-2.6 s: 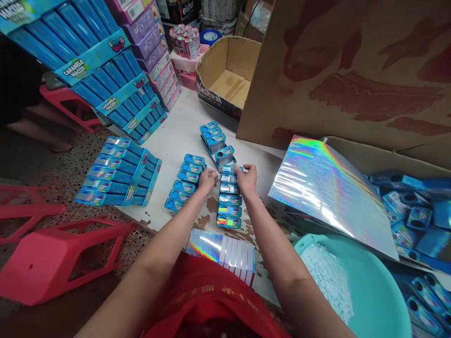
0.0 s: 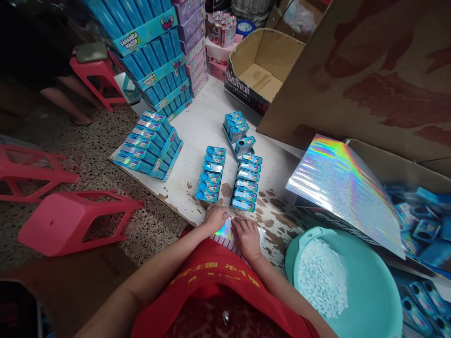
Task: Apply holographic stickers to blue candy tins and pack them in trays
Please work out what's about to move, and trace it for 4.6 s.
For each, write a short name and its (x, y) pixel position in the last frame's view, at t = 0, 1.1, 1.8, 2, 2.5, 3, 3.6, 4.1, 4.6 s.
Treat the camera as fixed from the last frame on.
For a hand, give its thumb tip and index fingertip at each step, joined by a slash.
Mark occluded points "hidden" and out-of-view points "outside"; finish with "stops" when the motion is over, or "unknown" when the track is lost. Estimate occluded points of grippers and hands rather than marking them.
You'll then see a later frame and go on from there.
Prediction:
small holographic sticker sheet: (234, 237) (221, 236) (222, 232) (229, 232) (233, 234) (233, 234) (226, 233) stops
holographic sticker: hidden hidden hidden hidden hidden hidden (215, 200) (201, 187) (204, 188)
left hand: (228, 214)/(228, 217) (194, 192)/(195, 192) (199, 209)/(199, 203) (207, 220)/(209, 220) (223, 214)/(221, 218) (223, 212)/(221, 217) (208, 201)/(209, 207) (195, 185)/(191, 190) (198, 183)/(197, 186)
right hand: (233, 226)/(231, 220) (207, 193)/(209, 197) (214, 198)/(215, 197) (226, 223)/(229, 219) (235, 221)/(234, 217) (230, 228)/(229, 228) (223, 196)/(224, 201) (207, 187)/(207, 191) (210, 185)/(219, 183)

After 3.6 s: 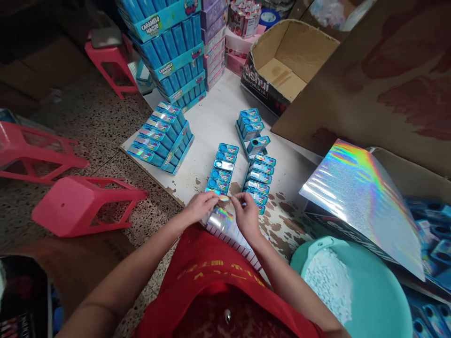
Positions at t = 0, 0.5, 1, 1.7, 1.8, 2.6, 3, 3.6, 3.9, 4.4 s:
holographic sticker: (224, 198) (211, 184) (213, 185) (216, 184) (216, 184) (216, 184) (216, 184) hidden hidden hidden
holographic sticker: hidden hidden hidden hidden hidden hidden (229, 221) (216, 174) stops
left hand: (219, 199)/(218, 205) (205, 181)/(201, 186) (208, 179)/(206, 183) (224, 217)/(227, 214) (225, 217)/(226, 216) (224, 209)/(224, 212) (228, 211)/(232, 210) (208, 170)/(212, 169) (207, 174)/(210, 170) (204, 202)/(203, 206)
right hand: (234, 196)/(234, 200) (218, 185)/(217, 189) (220, 183)/(229, 182) (229, 225)/(232, 221) (229, 226)/(231, 221) (230, 226)/(226, 220) (235, 222)/(236, 226) (223, 174)/(224, 177) (225, 175)/(230, 174) (232, 210)/(231, 209)

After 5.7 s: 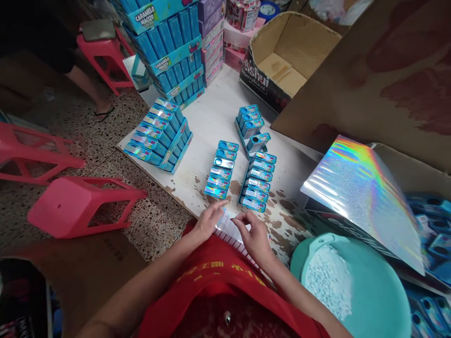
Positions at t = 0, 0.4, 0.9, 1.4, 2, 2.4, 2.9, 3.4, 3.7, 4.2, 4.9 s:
holographic sticker: (230, 217) (224, 182) (221, 162) (225, 163) (223, 163) (223, 163) (223, 163) hidden hidden hidden hidden
holographic sticker: hidden hidden hidden hidden hidden hidden (225, 205) (221, 155) (221, 154) stops
left hand: (225, 209)/(229, 207) (219, 181)/(221, 180) (214, 162)/(214, 158) (203, 173)/(204, 179) (220, 208)/(217, 212) (219, 206)/(218, 211) (222, 207)/(222, 214) (215, 153)/(214, 154) (216, 151)/(218, 149) (218, 155)/(223, 156) (218, 208)/(218, 209)
right hand: (236, 219)/(235, 223) (231, 179)/(232, 181) (227, 162)/(233, 161) (234, 166)/(238, 162) (226, 215)/(224, 207) (223, 219)/(220, 218) (230, 201)/(232, 204) (228, 154)/(228, 156) (229, 154)/(229, 154) (231, 152)/(237, 151) (225, 215)/(225, 208)

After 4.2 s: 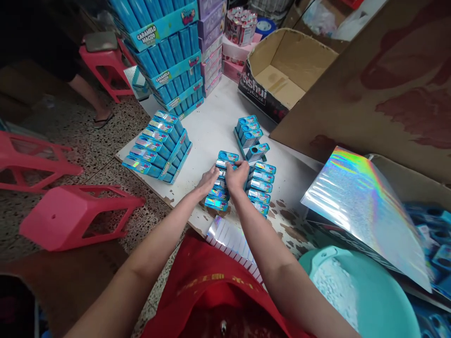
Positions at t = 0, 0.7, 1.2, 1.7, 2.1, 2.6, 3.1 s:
left hand: (217, 167)/(222, 167) (217, 220)/(217, 221) (216, 218)/(218, 221) (216, 218)/(218, 222) (218, 218)/(219, 222) (217, 217)/(219, 220) (218, 227)/(221, 224)
right hand: (230, 163)/(236, 162) (225, 227)/(224, 220) (220, 231)/(217, 226) (219, 228)/(219, 217) (220, 229)/(219, 218) (219, 234)/(217, 233) (221, 230)/(222, 226)

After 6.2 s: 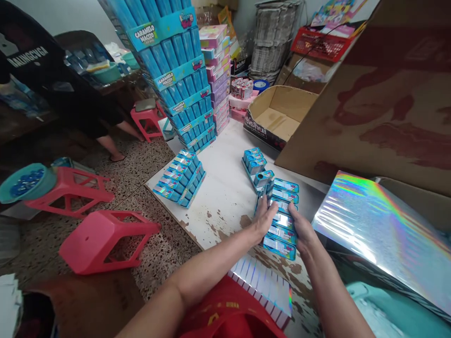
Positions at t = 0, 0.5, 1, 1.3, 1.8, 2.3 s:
tray of blue candy tins: (282, 218) (307, 245) (276, 220) stops
tray of blue candy tins: (176, 177) (176, 177) (176, 177) (176, 177) (177, 177) (147, 175)
right hand: (287, 203)/(275, 201) (314, 225)/(299, 220) (299, 205)/(280, 205) (276, 247)/(280, 233) (183, 167)/(196, 173) (149, 164)/(175, 169)

